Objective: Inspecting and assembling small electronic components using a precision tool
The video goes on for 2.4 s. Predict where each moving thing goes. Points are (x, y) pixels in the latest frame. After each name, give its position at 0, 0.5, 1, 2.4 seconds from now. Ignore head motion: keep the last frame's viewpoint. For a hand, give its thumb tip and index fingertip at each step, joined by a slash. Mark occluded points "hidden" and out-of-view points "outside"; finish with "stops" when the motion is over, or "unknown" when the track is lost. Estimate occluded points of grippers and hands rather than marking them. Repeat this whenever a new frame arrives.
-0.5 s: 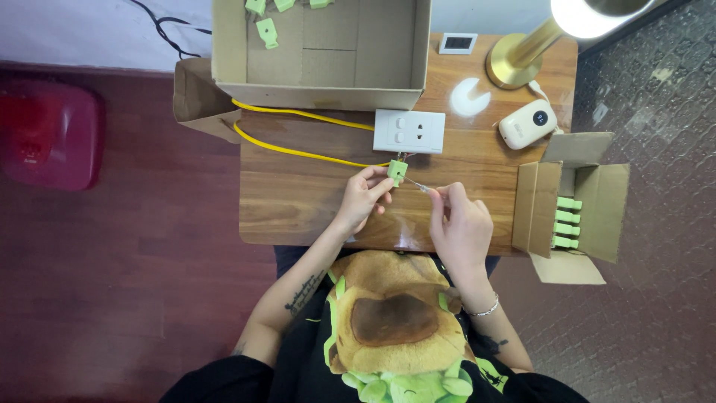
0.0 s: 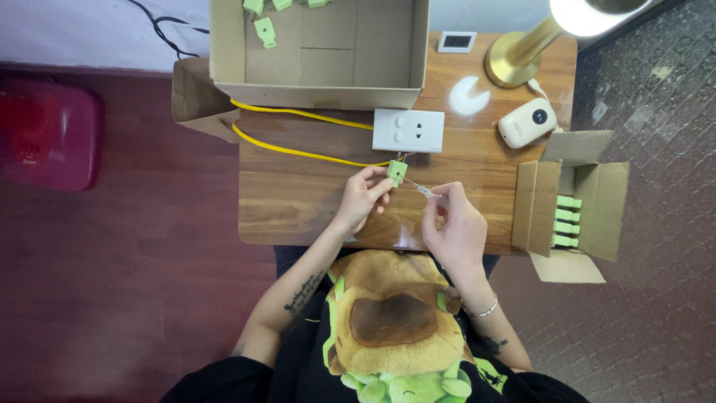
slim precision screwdriver: (426, 191) (427, 189) (426, 190) (460, 172)
right hand: (430, 200)/(433, 196) (433, 193)/(440, 196) (430, 192)/(440, 200) (458, 185)/(470, 177)

